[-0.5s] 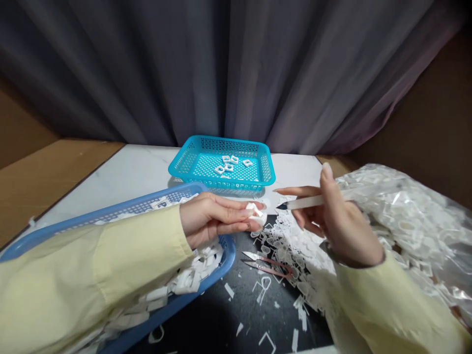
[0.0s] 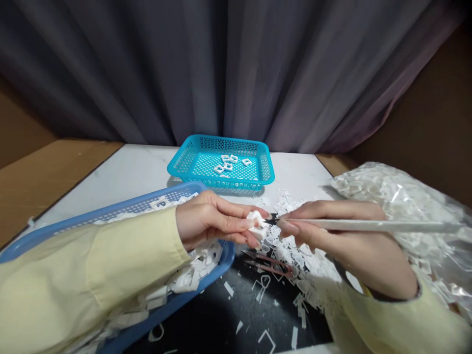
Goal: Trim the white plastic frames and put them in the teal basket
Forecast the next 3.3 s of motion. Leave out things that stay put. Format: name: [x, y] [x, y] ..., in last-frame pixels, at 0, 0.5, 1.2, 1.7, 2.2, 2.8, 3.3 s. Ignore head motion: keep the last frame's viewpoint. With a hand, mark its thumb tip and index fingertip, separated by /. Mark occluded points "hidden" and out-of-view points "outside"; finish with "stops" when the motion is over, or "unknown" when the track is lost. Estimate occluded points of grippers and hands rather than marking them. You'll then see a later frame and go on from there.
craft knife with long white handle: [361, 225] [361, 233] [356, 252] [316, 286] [354, 253] [350, 252] [350, 252]
left hand: [255, 229]/[270, 219] [256, 232]/[270, 231] [256, 230]/[270, 224] [257, 229]/[265, 226] [262, 231]/[272, 231] [259, 230]/[269, 225] [259, 230]/[269, 225]
right hand: [285, 230]/[286, 229] [282, 230]/[276, 229] [279, 231]/[272, 229] [269, 232]/[263, 243] [282, 223]/[275, 220] [277, 230]/[271, 231] [277, 229]/[273, 231]

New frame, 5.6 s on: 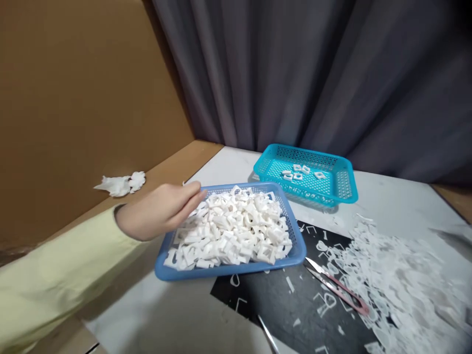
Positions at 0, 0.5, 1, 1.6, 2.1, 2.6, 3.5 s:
craft knife with long white handle: [269, 337] [269, 337] [318, 349] outside [443, 352] outside outside
small white plastic frame: hidden hidden hidden [359, 239] [327, 232] [324, 229] [321, 232]
left hand: [204, 199]/[191, 209] [186, 247]/[199, 245] [299, 235]/[308, 231] [353, 223]/[358, 224] [330, 219]/[319, 222] [328, 214]/[329, 223] [332, 226]/[326, 230]

